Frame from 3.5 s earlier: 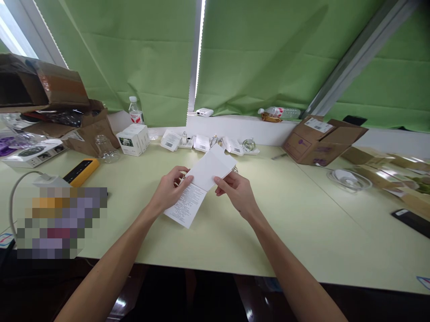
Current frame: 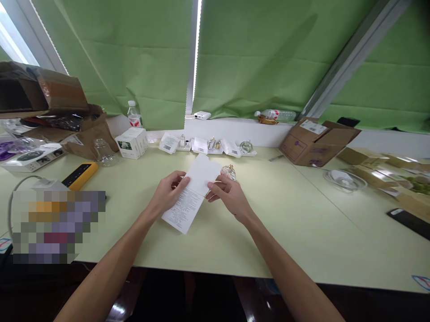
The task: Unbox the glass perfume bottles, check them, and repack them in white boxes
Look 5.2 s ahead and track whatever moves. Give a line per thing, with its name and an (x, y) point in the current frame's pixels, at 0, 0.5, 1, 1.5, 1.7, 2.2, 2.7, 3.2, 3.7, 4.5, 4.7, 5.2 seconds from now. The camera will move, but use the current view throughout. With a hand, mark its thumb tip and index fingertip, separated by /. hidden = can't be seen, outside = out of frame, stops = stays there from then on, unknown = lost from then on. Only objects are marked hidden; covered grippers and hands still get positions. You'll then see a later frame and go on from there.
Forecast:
white printed perfume box: (183, 210) (183, 210) (184, 209) (185, 208) (185, 208) (186, 205) (186, 203) (185, 201) (189, 199) (181, 189) (177, 185) (173, 181)
white cardboard box liner: (203, 174) (202, 173) (201, 175) (200, 177) (199, 177) (198, 177) (195, 179) hidden hidden hidden hidden hidden
left hand: (190, 179)/(190, 181) (189, 179)/(190, 179) (190, 180)/(190, 180) (189, 180)/(190, 171) (190, 179)/(190, 171) (189, 178)/(188, 175) (189, 178)/(189, 177) (191, 180)/(189, 179) (190, 183)/(190, 175) (179, 181)/(171, 171) (174, 179)/(167, 170) (169, 176)/(162, 170)
right hand: (210, 184)/(207, 181) (210, 184)/(207, 178) (211, 184)/(210, 172) (208, 186)/(205, 180) (209, 186)/(204, 184) (206, 189)/(202, 186) (207, 188)/(203, 184) (203, 193)/(200, 185) (207, 189)/(204, 183) (234, 174)/(232, 170) (231, 177)/(235, 169) (225, 179)/(226, 174)

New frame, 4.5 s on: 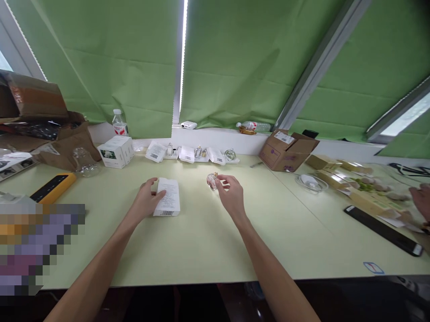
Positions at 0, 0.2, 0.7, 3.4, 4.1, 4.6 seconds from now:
white printed perfume box: (167, 198) (163, 194) (159, 190) stops
round glass perfume bottle: (214, 182) (214, 180) (211, 182) (200, 187) stops
small gold perfume cap: (216, 174) (217, 175) (216, 178) (214, 189) (214, 190) (222, 182)
left hand: (166, 190)/(158, 180) (161, 188)/(154, 179) (155, 185)/(149, 179) unknown
right hand: (218, 181)/(217, 178) (216, 184)/(220, 176) (210, 186)/(212, 181) (213, 192)/(210, 191) (213, 193)/(208, 191) (222, 187)/(217, 184)

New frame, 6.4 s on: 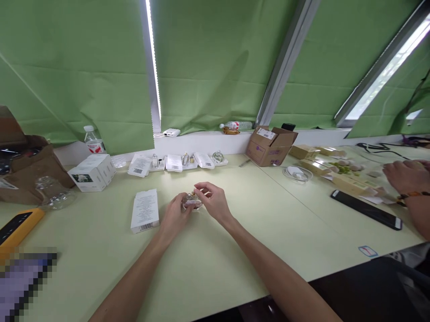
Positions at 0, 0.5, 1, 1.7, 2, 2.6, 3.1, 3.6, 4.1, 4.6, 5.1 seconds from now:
right hand: (198, 191)/(195, 189) (195, 193)/(191, 191) (195, 194)/(190, 194) (193, 191)/(193, 199) (194, 192)/(194, 199) (195, 192)/(190, 194) (195, 192)/(195, 199) (195, 192)/(194, 199) (195, 193)/(192, 197) (196, 193)/(191, 191) (195, 192)/(193, 197)

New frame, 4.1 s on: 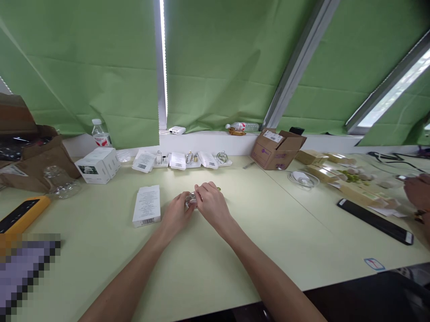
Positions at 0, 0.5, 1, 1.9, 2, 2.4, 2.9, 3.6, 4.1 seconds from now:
small gold perfume cap: (219, 189) (219, 189) (219, 189) (219, 189) hidden hidden hidden hidden (196, 189)
right hand: (198, 192)/(195, 195) (199, 191)/(194, 190) (198, 191)/(195, 195) (198, 191)/(196, 195) (198, 191)/(196, 195) (199, 191)/(196, 191) (199, 191)/(196, 190) (214, 182)/(210, 184) (197, 188)/(196, 194)

